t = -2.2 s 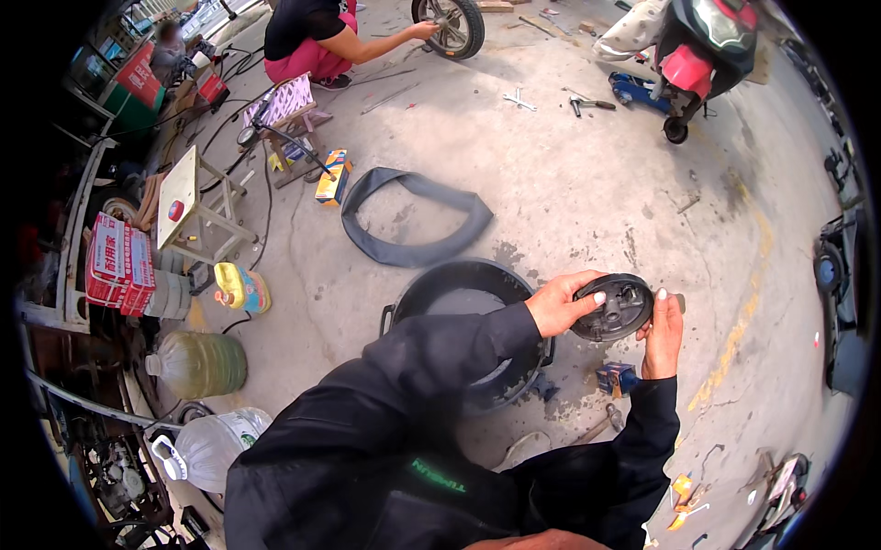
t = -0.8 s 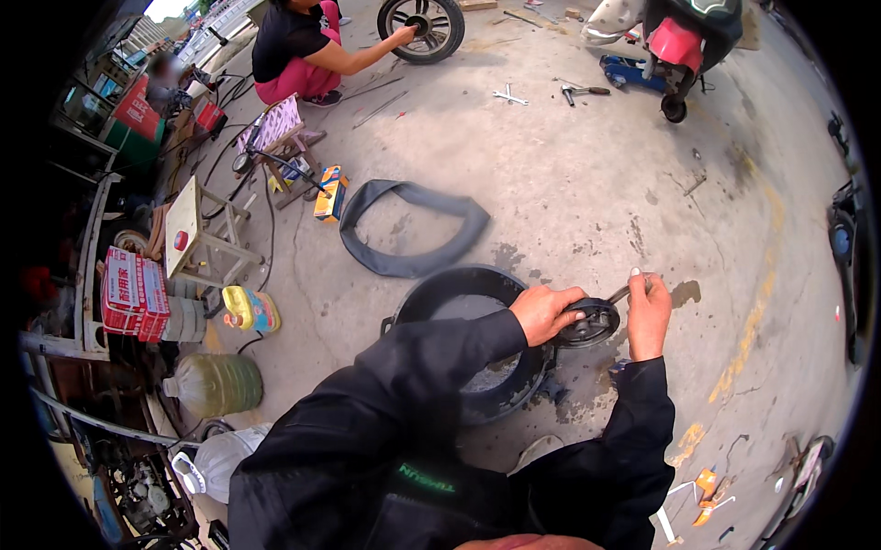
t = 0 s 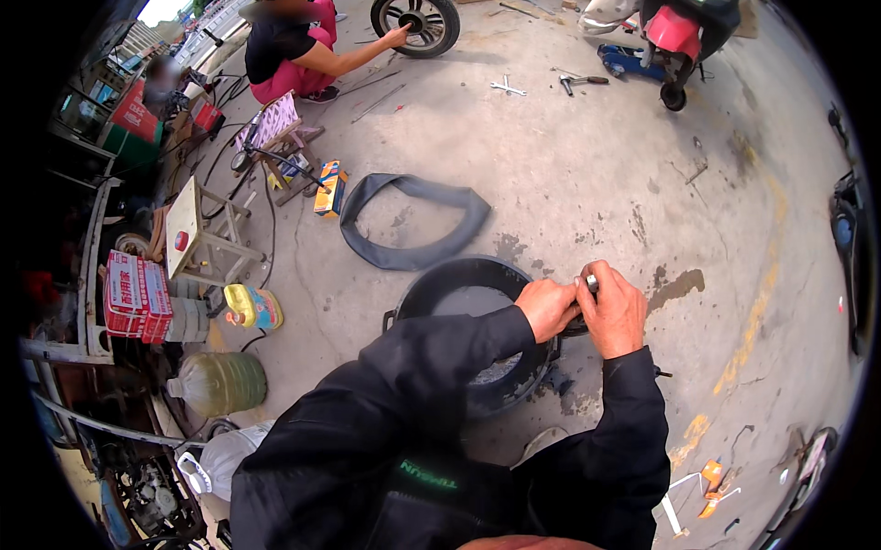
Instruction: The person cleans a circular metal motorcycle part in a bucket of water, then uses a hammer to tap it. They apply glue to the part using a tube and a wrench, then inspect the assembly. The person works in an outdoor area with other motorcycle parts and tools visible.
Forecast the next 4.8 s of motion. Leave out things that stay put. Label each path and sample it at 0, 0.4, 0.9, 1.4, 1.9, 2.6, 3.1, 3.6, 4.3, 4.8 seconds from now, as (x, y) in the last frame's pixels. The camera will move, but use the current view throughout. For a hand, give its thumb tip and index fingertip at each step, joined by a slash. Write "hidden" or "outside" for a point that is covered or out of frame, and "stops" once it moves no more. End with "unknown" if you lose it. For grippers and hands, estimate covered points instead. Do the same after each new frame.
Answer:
round metal drum brake plate with lever arm: (578, 319) (584, 314) (595, 299) (580, 306) (596, 304) (599, 298) (578, 319) (598, 294) (599, 287) (602, 335)
left hand: (582, 306)/(579, 296) (583, 305)/(578, 297) (588, 296)/(580, 289) (583, 300)/(577, 292) (590, 301)/(584, 293) (592, 295)/(584, 288) (588, 302)/(583, 292) (588, 293)/(582, 285) (584, 267)/(591, 275) (602, 302)/(611, 315)
right hand: (607, 269)/(616, 271) (615, 269)/(620, 269) (645, 267)/(650, 271) (615, 266)/(624, 267) (636, 266)/(640, 269) (642, 260)/(648, 262) (612, 265)/(622, 261) (642, 263)/(647, 264) (645, 262)/(643, 265) (656, 245)/(631, 264)

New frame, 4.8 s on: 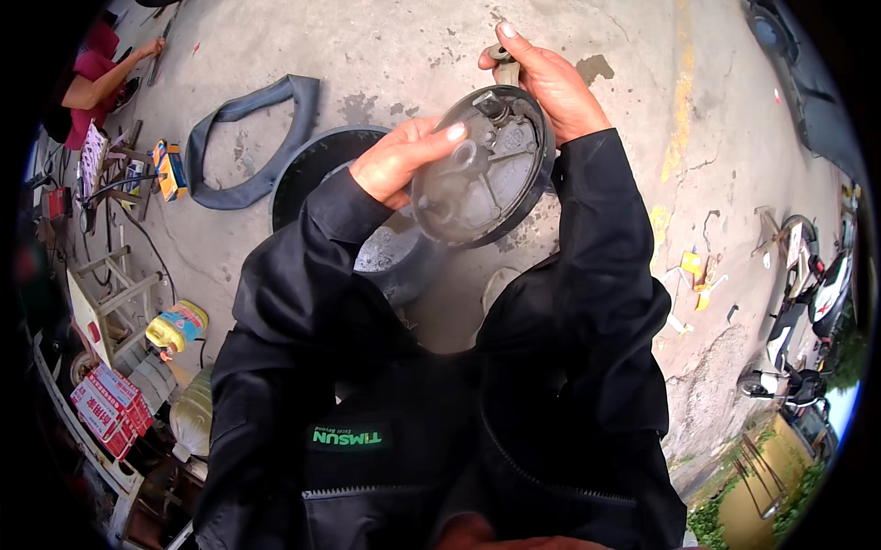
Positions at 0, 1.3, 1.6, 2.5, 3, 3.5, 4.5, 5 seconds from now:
round metal drum brake plate with lever arm: (482, 165) (456, 160) (466, 175) (465, 195) (469, 203) (475, 209) (477, 221) (440, 205)
blue oil bottle with spout in a cardboard sleeve: hidden (561, 174) (583, 156) (636, 103) (646, 106) (654, 114) (629, 124) (634, 263)
left hand: (459, 124)/(486, 134) (424, 141)/(442, 129) (436, 166)/(449, 150) (425, 180)/(433, 185) (433, 185)/(438, 188) (438, 191)/(442, 189) (446, 200)/(448, 203) (400, 186)/(434, 165)
right hand: (509, 27)/(487, 63) (547, 188)/(572, 168) (571, 173)/(596, 157) (673, 125)/(663, 78) (690, 116)/(673, 74) (691, 121)/(675, 78) (669, 147)/(662, 102) (619, 255)/(638, 262)

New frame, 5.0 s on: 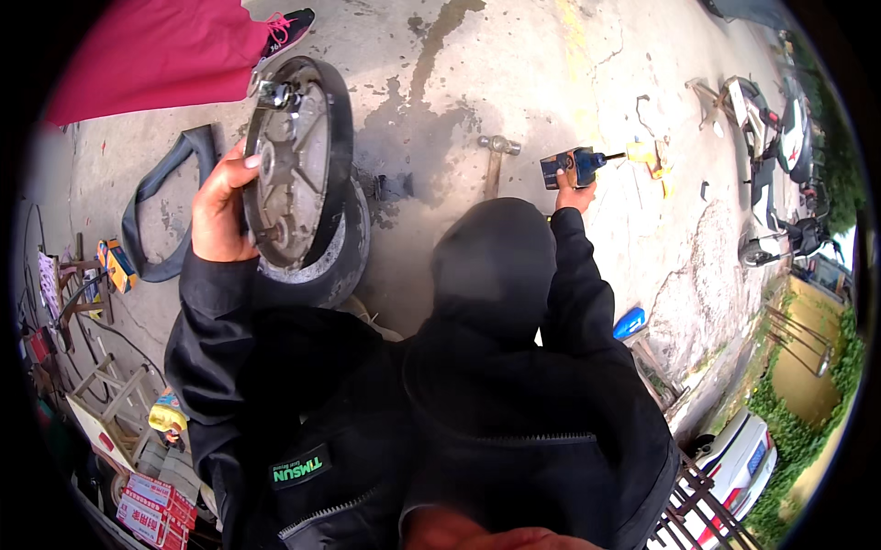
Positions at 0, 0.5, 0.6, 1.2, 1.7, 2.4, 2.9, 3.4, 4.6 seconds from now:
round metal drum brake plate with lever arm: (296, 162) (368, 81) (366, 67) outside (333, 27) (327, 55) (349, 64) (353, 44) (335, 28)
blue oil bottle with spout in a cardboard sleeve: (571, 168) (558, 195) (571, 197) stops
left hand: (247, 159)/(279, 131) (328, 107)/(340, 73) (336, 95)/(347, 63) (317, 55)/(334, 29) (241, 81)/(234, 69) (270, 96)/(278, 72) (295, 115)/(308, 85) (310, 102)/(313, 78) (182, 99)/(248, 69)
right hand: (552, 166)/(576, 165) (547, 206)/(552, 210) (553, 184)/(548, 181) (368, 15)/(350, 23) (372, 35)/(403, 41) (358, 60)/(382, 52) (383, 65)/(396, 53) (391, 49)/(409, 37) (411, 12)/(393, 10)

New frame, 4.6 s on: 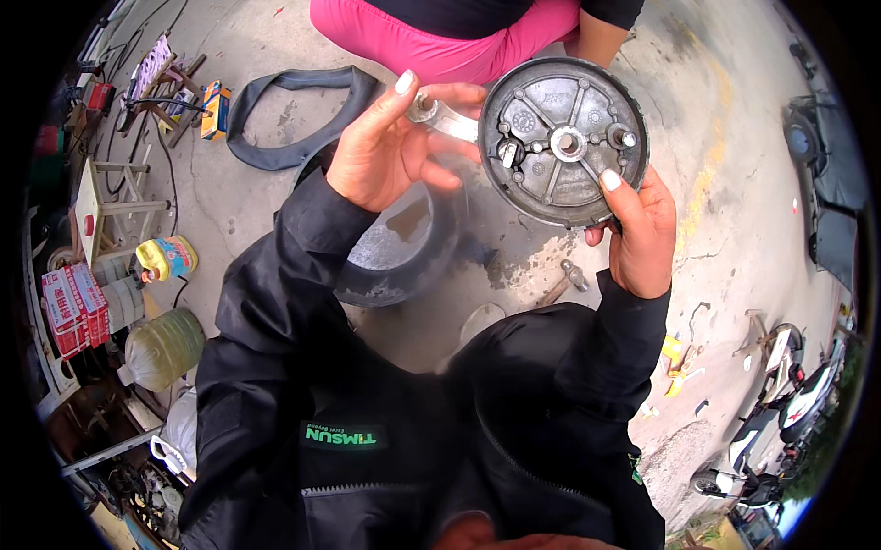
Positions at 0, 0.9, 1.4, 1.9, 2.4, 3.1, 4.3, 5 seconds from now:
round metal drum brake plate with lever arm: (563, 142) (568, 288) (512, 250) (617, 280) (573, 302) (535, 285) (490, 272) (617, 294)
left hand: (427, 88)/(478, 104) (516, 243)/(498, 274) (441, 243)/(447, 257) (598, 260)/(580, 269) (510, 266)/(490, 276) (455, 233)/(472, 246) (469, 185)/(460, 203) (482, 199)/(475, 175)
right hand: (616, 175)/(603, 156) (578, 324)/(571, 337) (548, 263)/(539, 267) (597, 298)/(579, 297) (589, 325)/(577, 326) (557, 316)/(547, 327) (515, 307)/(511, 321) (615, 314)/(605, 322)

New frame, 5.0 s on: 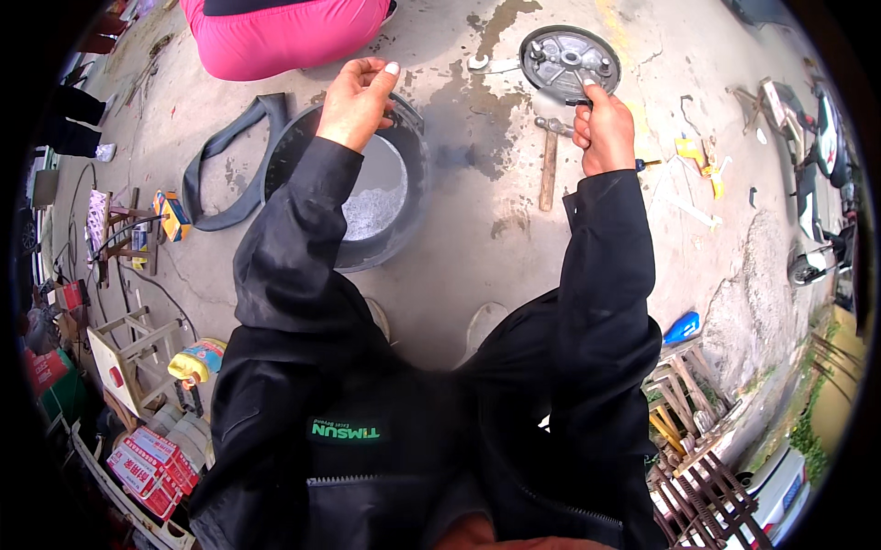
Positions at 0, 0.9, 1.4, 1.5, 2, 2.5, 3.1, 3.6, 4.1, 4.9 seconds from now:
round metal drum brake plate with lever arm: (570, 65) (518, 132) (639, 89) (653, 103) (558, 115) (634, 76) (518, 71) (519, 65) (462, 120) (471, 97)
left hand: (396, 65)/(384, 65) (418, 112)/(425, 84) (430, 117)/(434, 89) (425, 115)/(431, 85) (445, 123)/(447, 100) (445, 127)/(442, 103) (387, 54)/(414, 64) (411, 54)/(403, 45) (440, 74)/(421, 48) (431, 70)/(420, 39)
right hand: (584, 82)/(583, 95) (540, 132)/(540, 140) (625, 107)/(617, 110) (633, 114)/(624, 114) (568, 123)/(567, 129) (621, 97)/(620, 101) (546, 98)/(551, 114) (555, 90)/(563, 116) (521, 116)/(496, 152) (516, 125)/(512, 147)

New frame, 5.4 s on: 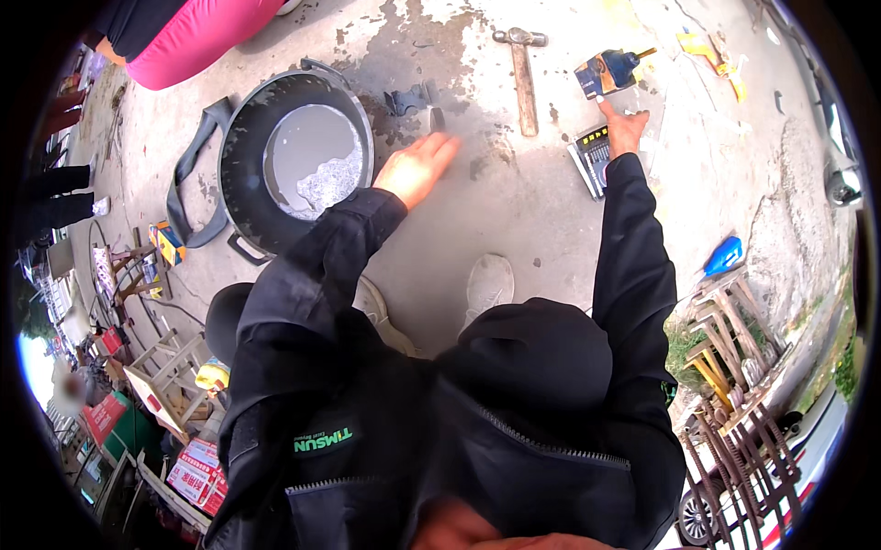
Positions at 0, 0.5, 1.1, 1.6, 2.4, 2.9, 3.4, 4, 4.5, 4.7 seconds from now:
round metal drum brake plate with lever arm: (435, 124) (450, 145) (424, 143) (492, 160) (429, 148) (350, 193) (327, 193) (347, 183) stops
blue oil bottle with spout in a cardboard sleeve: (606, 73) (586, 63) (528, 129) (582, 180) outside (172, 442) (134, 314) (146, 292) (145, 290) (151, 278)
left hand: (437, 165)/(454, 143) (438, 202)/(454, 183) (414, 188)/(405, 170) (459, 174)/(465, 150) (340, 178)/(366, 129) (293, 221)/(290, 179) (281, 224)/(274, 183) (295, 217)/(294, 176) stops
right hand: (596, 98)/(639, 105) (585, 76)/(614, 71) (542, 144)/(565, 127) (576, 181)/(607, 165) (652, 167)/(672, 103) (716, 141)/outside (644, 43)/outside (647, 40)/outside (648, 40)/outside (640, 38)/outside

